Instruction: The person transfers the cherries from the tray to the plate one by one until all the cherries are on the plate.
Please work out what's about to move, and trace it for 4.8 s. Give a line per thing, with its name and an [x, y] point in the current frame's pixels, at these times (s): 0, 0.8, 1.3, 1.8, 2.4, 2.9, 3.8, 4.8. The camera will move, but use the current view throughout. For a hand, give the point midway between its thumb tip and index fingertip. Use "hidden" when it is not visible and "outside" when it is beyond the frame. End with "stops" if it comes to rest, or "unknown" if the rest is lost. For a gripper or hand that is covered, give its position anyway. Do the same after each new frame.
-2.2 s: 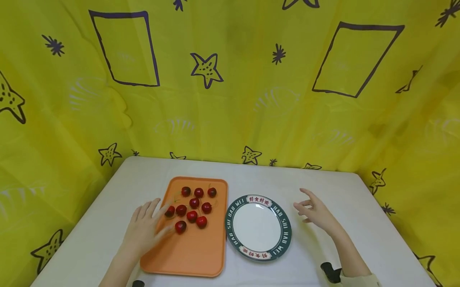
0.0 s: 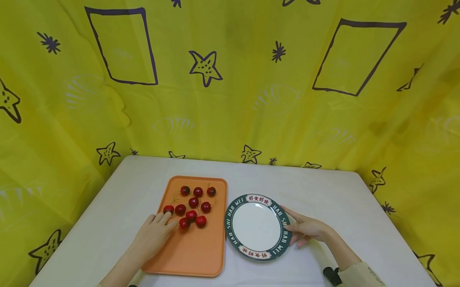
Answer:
red cherry: [184, 223] [225, 202] [246, 203] [257, 206] [260, 208] stops
left hand: [177, 229] [217, 206] [239, 205] [253, 207] [255, 208] [255, 206] [221, 204] [196, 218]

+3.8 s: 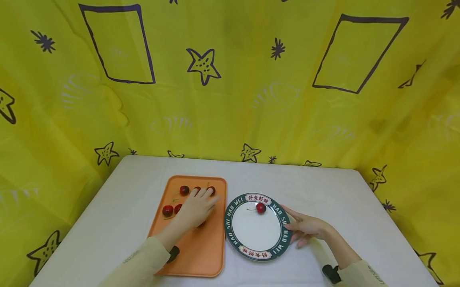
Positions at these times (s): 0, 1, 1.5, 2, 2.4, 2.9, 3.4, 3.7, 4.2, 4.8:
red cherry: [200, 220] [200, 220] [200, 220] [207, 211] [227, 199] [241, 201] [248, 207] stops
left hand: [220, 203] [196, 218] [194, 218] [201, 211] [221, 201] [236, 201] [244, 207] [243, 208] [243, 206] [228, 205]

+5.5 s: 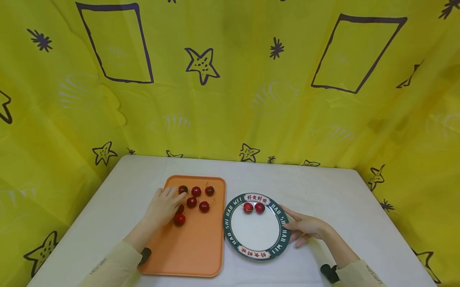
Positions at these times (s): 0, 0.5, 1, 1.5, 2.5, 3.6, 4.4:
red cherry: [166, 210] [166, 210] [168, 210] [171, 205] [201, 195] [237, 214] [238, 214]
left hand: [187, 199] [172, 202] [167, 205] [165, 204] [197, 198] [236, 214] [234, 214]

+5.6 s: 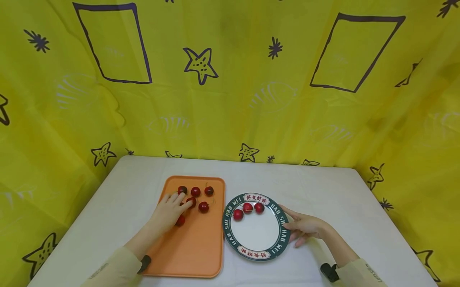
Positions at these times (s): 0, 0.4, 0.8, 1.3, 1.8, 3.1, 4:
red cherry: [180, 221] [179, 226] [181, 227] [190, 227] [200, 216] [258, 208] [270, 213]
left hand: [188, 207] [186, 212] [186, 216] [187, 218] [193, 214] [252, 210] [263, 214]

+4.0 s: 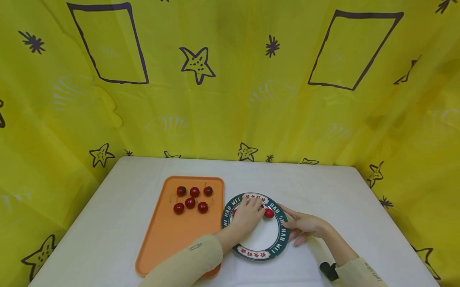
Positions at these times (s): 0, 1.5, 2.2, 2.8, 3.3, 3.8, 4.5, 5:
dark red cherry: [181, 191] [181, 191] [181, 191] [181, 191] [181, 191] [180, 190] [203, 184] [230, 195]
left hand: [262, 214] [249, 205] [200, 195] [177, 191] [175, 195] [175, 194] [197, 187] [225, 199]

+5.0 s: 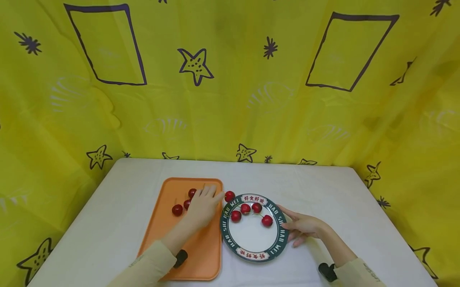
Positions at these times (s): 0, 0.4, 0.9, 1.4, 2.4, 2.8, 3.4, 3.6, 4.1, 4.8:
dark red cherry: [229, 196] [247, 205] [253, 216] stops
left hand: [224, 200] [241, 209] [250, 220] [247, 220] [233, 210] [206, 200] [178, 199] [177, 203] [175, 209] [175, 208]

